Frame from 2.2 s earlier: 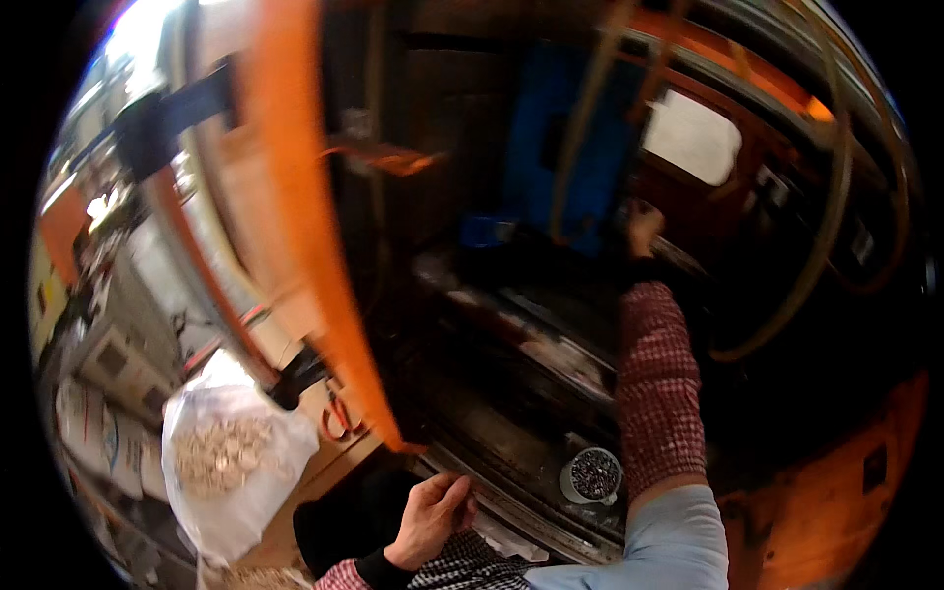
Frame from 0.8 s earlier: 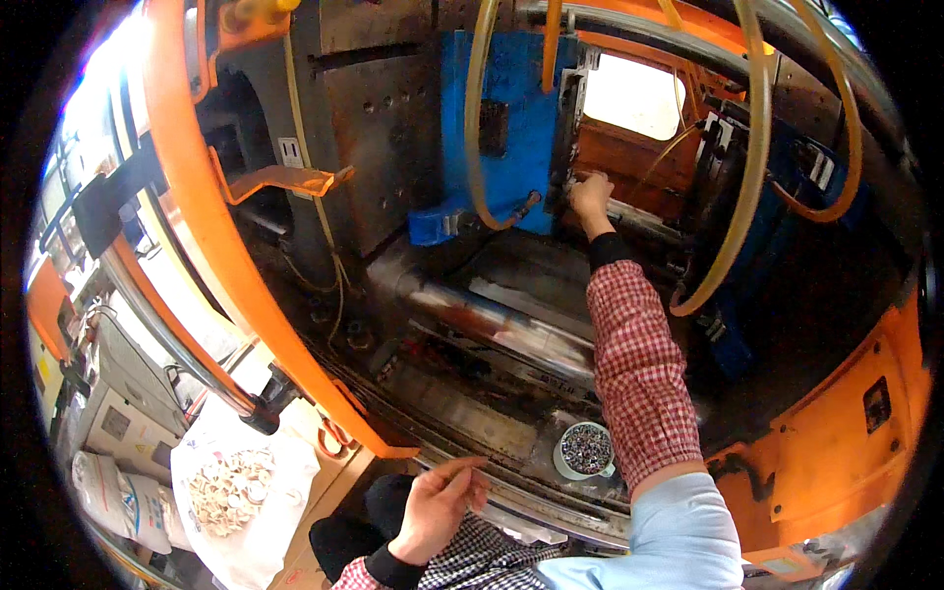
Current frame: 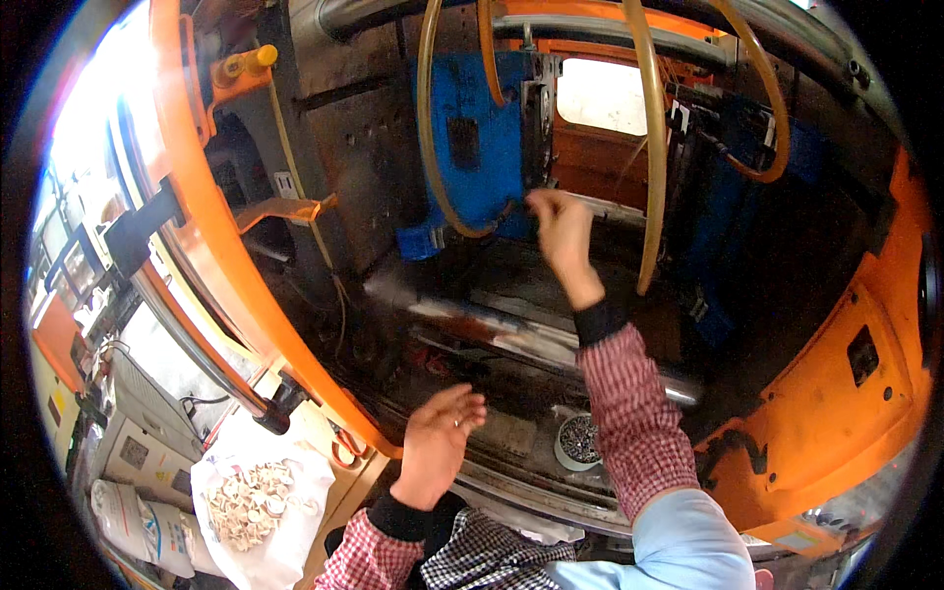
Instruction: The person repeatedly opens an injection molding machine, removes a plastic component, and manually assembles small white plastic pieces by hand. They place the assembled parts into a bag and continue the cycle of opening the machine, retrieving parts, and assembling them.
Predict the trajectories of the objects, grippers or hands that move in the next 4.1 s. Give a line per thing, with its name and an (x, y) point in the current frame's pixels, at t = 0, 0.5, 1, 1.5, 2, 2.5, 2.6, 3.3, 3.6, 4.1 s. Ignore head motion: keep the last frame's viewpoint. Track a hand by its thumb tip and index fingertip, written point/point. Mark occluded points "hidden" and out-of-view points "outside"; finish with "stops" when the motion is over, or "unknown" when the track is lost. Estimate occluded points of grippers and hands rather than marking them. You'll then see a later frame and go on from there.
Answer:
orange sliding machine door with handle: (207, 258) (207, 258) (207, 258) (207, 258) (207, 258) (207, 258) (207, 258) (207, 258) (197, 221) (316, 239)
left hand: (459, 404)/(470, 387) (449, 433)/(470, 425) (459, 433)/(475, 448) (426, 387)/(462, 397) (424, 414)/(472, 420) (424, 435)/(465, 446) (427, 436)/(467, 446) (253, 437)/(207, 420) (252, 369)/(262, 374) (439, 512)/(431, 487)
right hand: (536, 201)/(534, 197) (550, 157)/(556, 157) (549, 168)/(551, 159) (447, 405)/(448, 392) (555, 140)/(559, 143) (551, 125)/(556, 127) (550, 124)/(556, 125) (546, 146)/(546, 128) (536, 165)/(538, 153) (406, 587)/(415, 578)

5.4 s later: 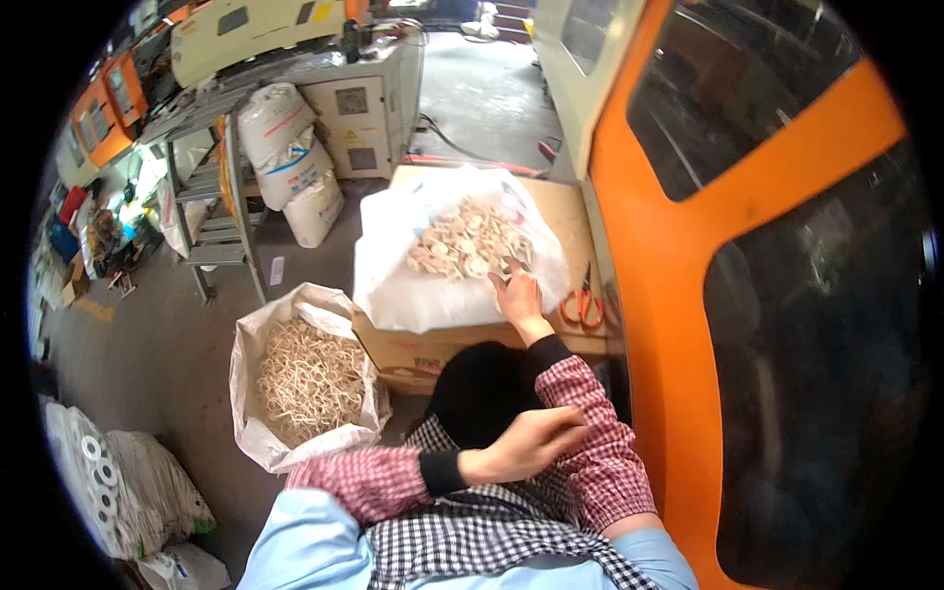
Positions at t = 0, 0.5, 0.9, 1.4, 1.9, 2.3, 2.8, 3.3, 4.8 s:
white plastic runner with discs: (499, 268) (479, 347) (446, 366) (430, 370) (417, 345) (438, 356) (444, 362) (435, 339) (427, 337)
small white plastic disc: hidden (498, 410) (485, 414) (474, 409) hidden hidden hidden hidden hidden
left hand: (585, 436)/(589, 429) (461, 382)/(473, 375) (454, 392)/(458, 390) (439, 395)/(446, 396) (425, 376)/(430, 374) (442, 386)/(444, 389) (436, 389)/(438, 385) (430, 362)/(432, 360) (422, 365)/(431, 362)
right hand: (495, 275)/(510, 263) (511, 329)/(498, 332) (488, 416)/(473, 403) (470, 419)/(476, 394) (484, 263)/(475, 286) (451, 391)/(446, 374) (470, 393)/(478, 389) (453, 297)/(454, 316) (488, 223)/(492, 238)

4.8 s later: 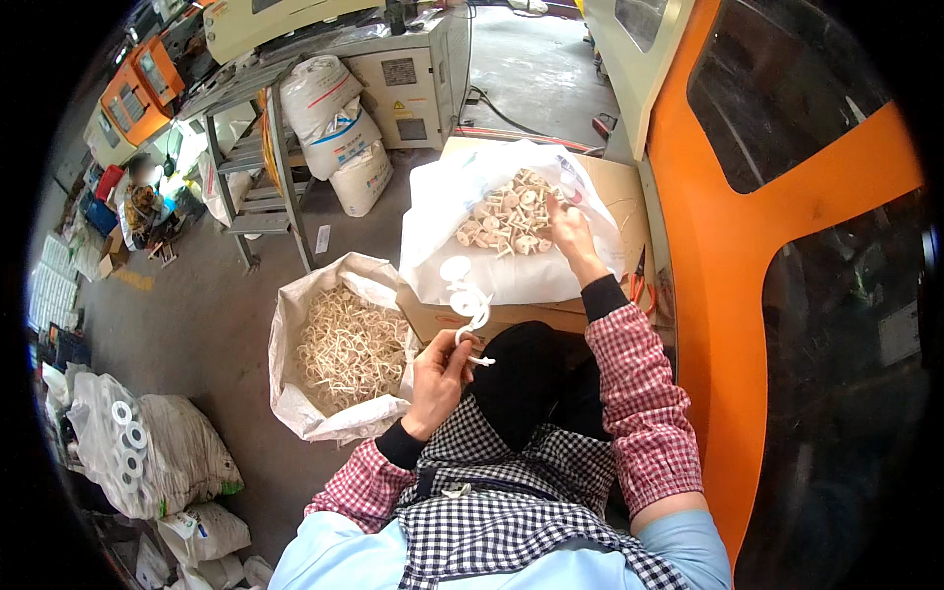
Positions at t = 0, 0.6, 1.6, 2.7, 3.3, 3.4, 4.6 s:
orange sliding machine door with handle: (760, 243) (760, 243) (760, 243) (760, 243) (760, 243) (760, 243) (862, 402)
white plastic runner with discs: (474, 316) (497, 328) (488, 358) hidden hidden hidden hidden
left hand: (467, 344)/(476, 342) (468, 348)/(478, 346) (480, 366)/(486, 378) (388, 372)/(382, 373) (423, 396)/(422, 393) (433, 390)/(432, 385) outside
right hand: (543, 199)/(546, 214) (503, 360)/(493, 345) (502, 374)/(505, 377) (576, 341)/(565, 343) (562, 360)/(560, 358) (563, 365)/(562, 363) (587, 514)/(597, 501)

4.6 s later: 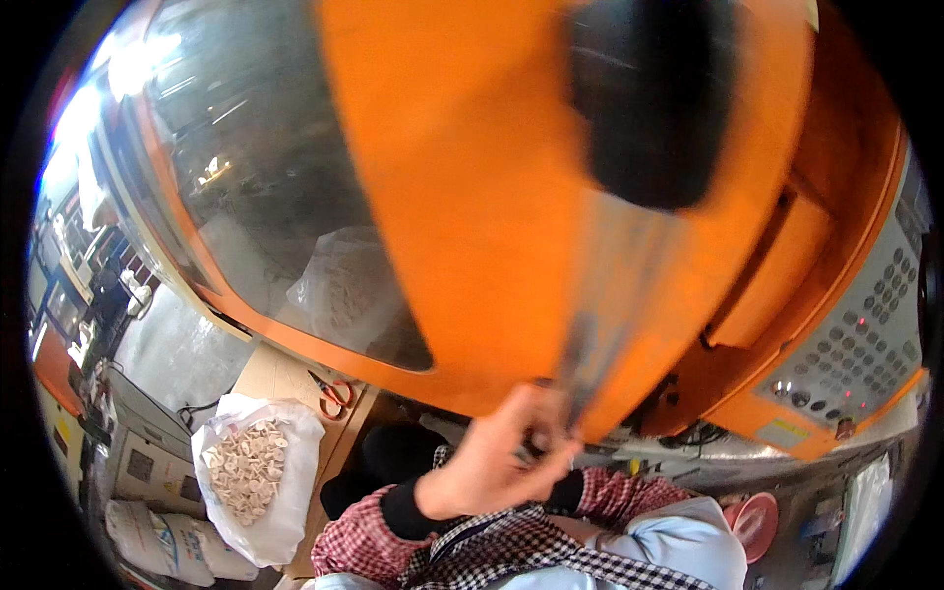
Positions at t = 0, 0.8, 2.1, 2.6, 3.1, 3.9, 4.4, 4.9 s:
orange sliding machine door with handle: (457, 199) (207, 270) (201, 205) stops
left hand: (566, 452)/(558, 425) (267, 338)/(265, 327) (503, 341)/(527, 341) (493, 379)/(505, 372) (498, 383)/(509, 382) (439, 406)/(450, 413) (413, 426)/(424, 430) (409, 465)/(418, 466)
right hand: (477, 515)/(474, 501) (538, 356)/(535, 343) (557, 347)/(552, 336) (554, 360)/(553, 353) (546, 349)/(542, 341) (455, 410)/(447, 401) (502, 122)/(499, 123) (529, 97)/(521, 100)

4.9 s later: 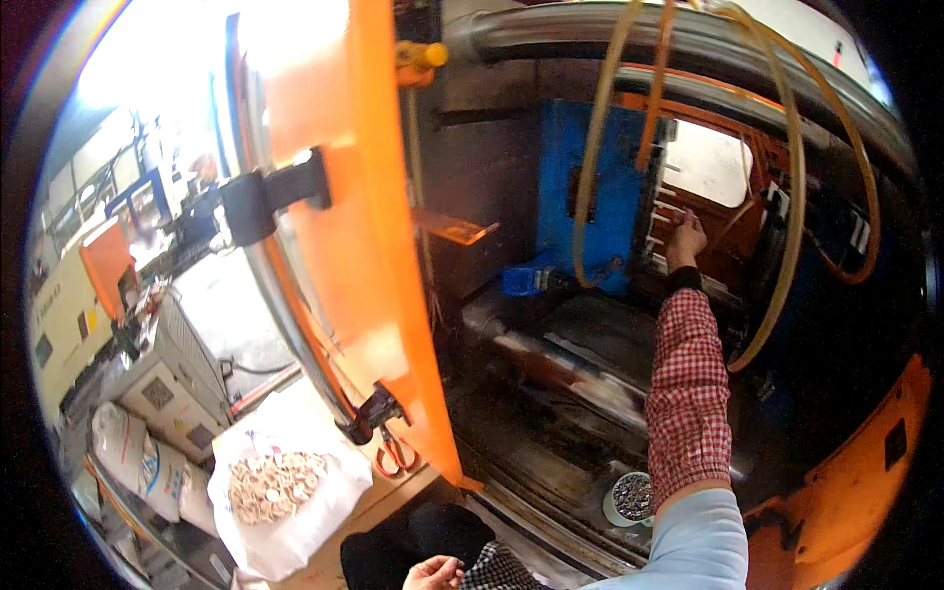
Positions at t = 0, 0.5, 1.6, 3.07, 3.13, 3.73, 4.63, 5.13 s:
white plastic runner with discs: (667, 215) (691, 258) (330, 510) stops
left hand: (454, 558)/(462, 561) (459, 570)/(470, 576) (523, 491)/(535, 499) (530, 473)/(543, 469) (528, 471)/(542, 469) (528, 416)/(540, 427) (531, 453)/(547, 446) (531, 461)/(547, 455)
right hand: (693, 212)/(683, 211) (723, 264)/(721, 259) (542, 502)/(539, 492) (644, 235)/(646, 237) (643, 232)/(644, 234) (579, 344)/(577, 338) (659, 220)/(662, 219) (652, 218)/(654, 214)

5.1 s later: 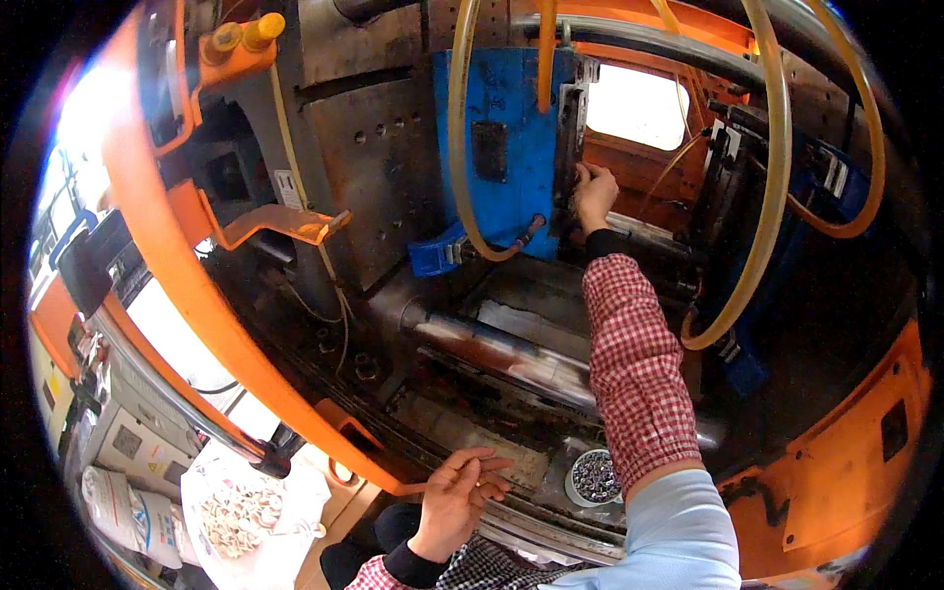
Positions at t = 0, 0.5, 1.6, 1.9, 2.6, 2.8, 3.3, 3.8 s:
left hand: (474, 460)/(491, 450) (466, 441)/(486, 439) (460, 462)/(494, 469) (467, 462)/(498, 470) (461, 468)/(493, 473) (457, 470)/(486, 472) (430, 454)/(457, 474) (419, 447)/(462, 464)
right hand: (582, 169)/(584, 164) (571, 198)/(565, 191) (591, 140)/(595, 139) (586, 140)/(590, 138) (583, 137)/(588, 136) (580, 149)/(586, 136) (470, 421)/(462, 402) (453, 473)/(447, 461)

